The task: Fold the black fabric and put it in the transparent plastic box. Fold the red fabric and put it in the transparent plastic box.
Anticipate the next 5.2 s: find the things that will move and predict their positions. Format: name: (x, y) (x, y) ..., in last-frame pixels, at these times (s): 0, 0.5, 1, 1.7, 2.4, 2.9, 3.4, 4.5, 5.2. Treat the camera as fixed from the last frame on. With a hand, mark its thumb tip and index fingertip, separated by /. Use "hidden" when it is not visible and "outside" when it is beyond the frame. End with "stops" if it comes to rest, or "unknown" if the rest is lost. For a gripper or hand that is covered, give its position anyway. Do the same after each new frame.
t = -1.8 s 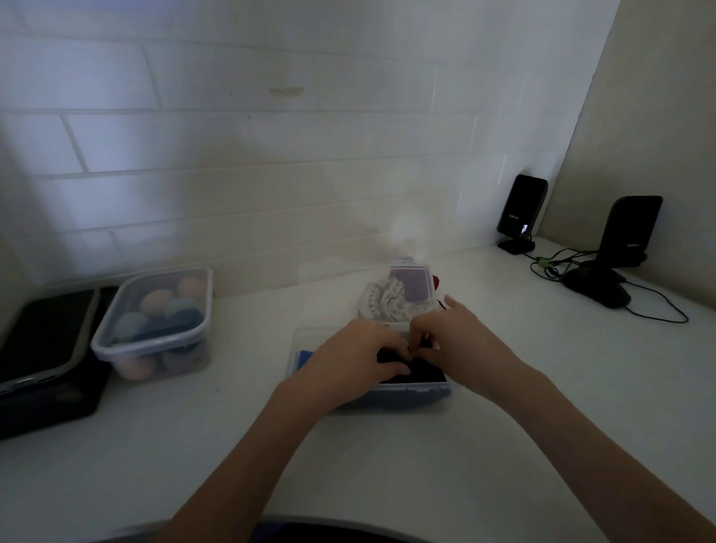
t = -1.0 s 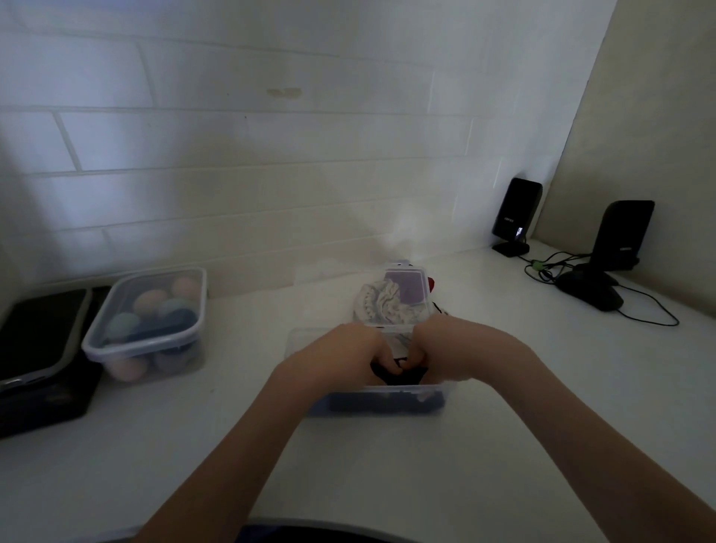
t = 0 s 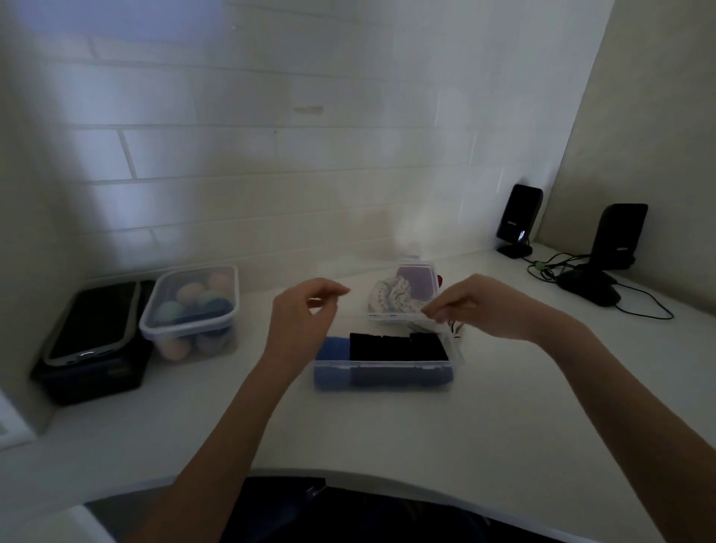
red fabric scrunchie: (422, 282) (422, 282) (424, 284) (382, 284) (363, 281) (355, 293) (349, 299) (348, 346) (352, 348)
left hand: (332, 295)/(350, 290) (306, 304)/(305, 310) (312, 306)/(310, 316) (378, 277)/(379, 275) (351, 273)/(366, 253) (360, 302)/(359, 274) (354, 309)/(349, 287) (342, 350)/(331, 330) (332, 360)/(331, 331)
right hand: (439, 313)/(423, 311) (447, 272)/(449, 248) (426, 297)/(430, 304) (402, 244)/(389, 248) (359, 288)/(365, 261) (362, 285)/(367, 261) (361, 289)/(348, 279) (342, 371)/(339, 345) (357, 362)/(345, 342)

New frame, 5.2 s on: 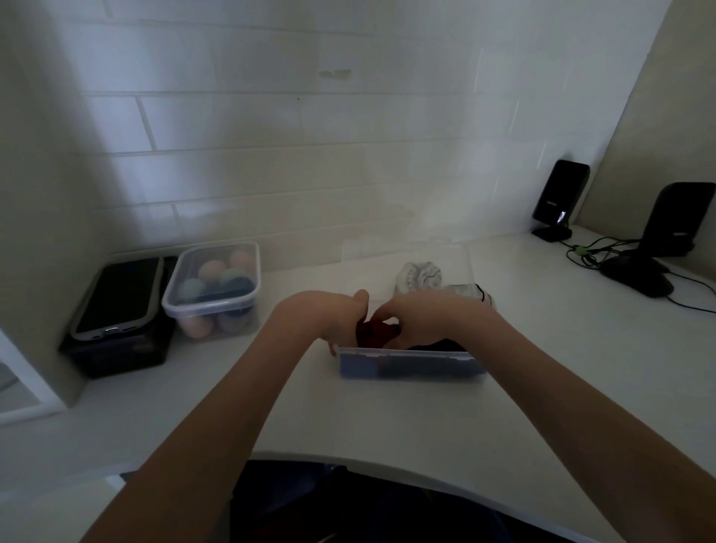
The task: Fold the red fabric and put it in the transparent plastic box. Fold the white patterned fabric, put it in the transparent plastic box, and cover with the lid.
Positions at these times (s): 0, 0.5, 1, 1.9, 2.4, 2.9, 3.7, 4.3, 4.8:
white patterned fabric scrunchie: (439, 283) (439, 283) (439, 283) (439, 283) (434, 287) (491, 274) (409, 240) stops
left hand: (356, 345)/(354, 314) (360, 341)/(358, 316) (362, 338)/(364, 319) (339, 301)/(345, 296) (338, 305)/(345, 304) (353, 296)/(356, 296) (353, 190)/(370, 190) (422, 257)/(408, 207) (387, 231)/(397, 229)
right hand: (381, 347)/(368, 327) (380, 341)/(369, 315) (384, 345)/(372, 328) (476, 289)/(469, 277) (474, 316)/(467, 317) (492, 223)/(483, 235) (432, 228)/(423, 235) (424, 247)/(429, 210) (432, 242)/(435, 211)

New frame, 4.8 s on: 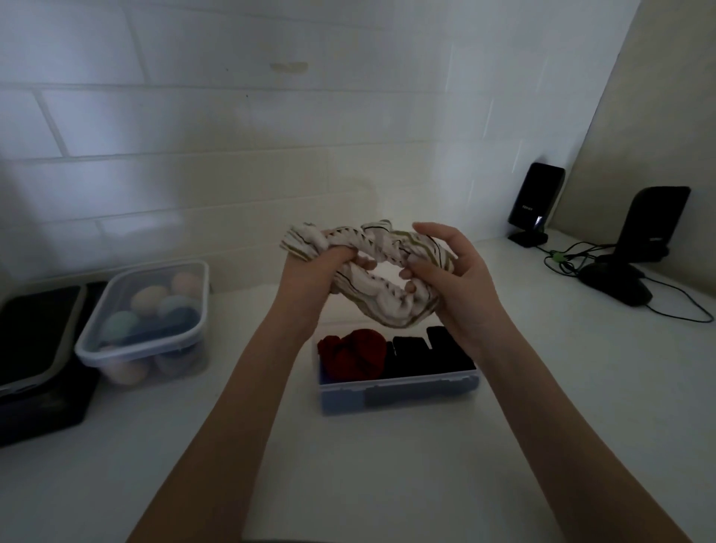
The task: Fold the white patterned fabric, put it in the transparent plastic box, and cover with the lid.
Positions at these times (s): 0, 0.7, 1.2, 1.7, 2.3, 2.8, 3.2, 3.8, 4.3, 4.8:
white patterned fabric scrunchie: (374, 271) (378, 316) (403, 280) (426, 298) (429, 344) (431, 354) (433, 356) (437, 358) (439, 360) (433, 359)
left hand: (354, 249)/(365, 248) (385, 268)/(394, 283) (380, 268)/(389, 262) (386, 327)/(421, 281) (390, 363)/(413, 318) (392, 362)/(410, 337) (392, 379)/(414, 335) (428, 371)/(443, 333) (419, 377)/(428, 321) (423, 367)/(431, 335)
right hand: (405, 263)/(408, 227) (385, 285)/(359, 293) (423, 260)/(423, 256) (449, 286)/(436, 269) (448, 341)/(438, 311) (464, 363)/(453, 328) (457, 369)/(440, 322) (446, 364)/(437, 335) (475, 373)/(447, 325) (468, 385)/(457, 332)

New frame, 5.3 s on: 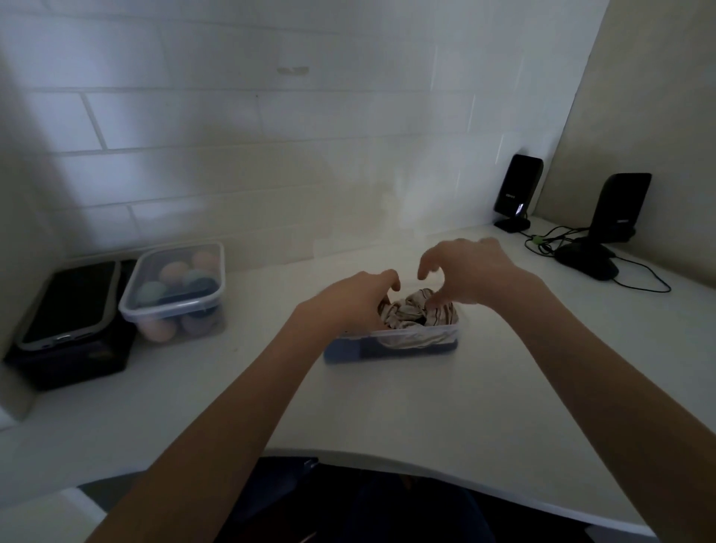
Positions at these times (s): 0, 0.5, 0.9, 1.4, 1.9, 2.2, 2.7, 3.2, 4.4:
transparent plastic box with hinged lid: (392, 330) (392, 330) (392, 330) (392, 330) (392, 330) (392, 330) (385, 326) (386, 323) (349, 298)
left hand: (395, 329)/(399, 287) (389, 338)/(392, 293) (392, 345)/(391, 294) (390, 341)/(391, 295) (389, 331)/(394, 290) (356, 294)/(358, 268) (297, 267)/(320, 263) (343, 301)/(334, 287) (342, 313)/(330, 297)
right hand: (423, 304)/(418, 277) (416, 328)/(405, 317) (416, 320)/(403, 310) (446, 321)/(436, 308) (443, 323)/(424, 307) (435, 286)/(434, 281) (457, 259)/(432, 263) (428, 288)/(425, 280) (389, 305)/(371, 282)

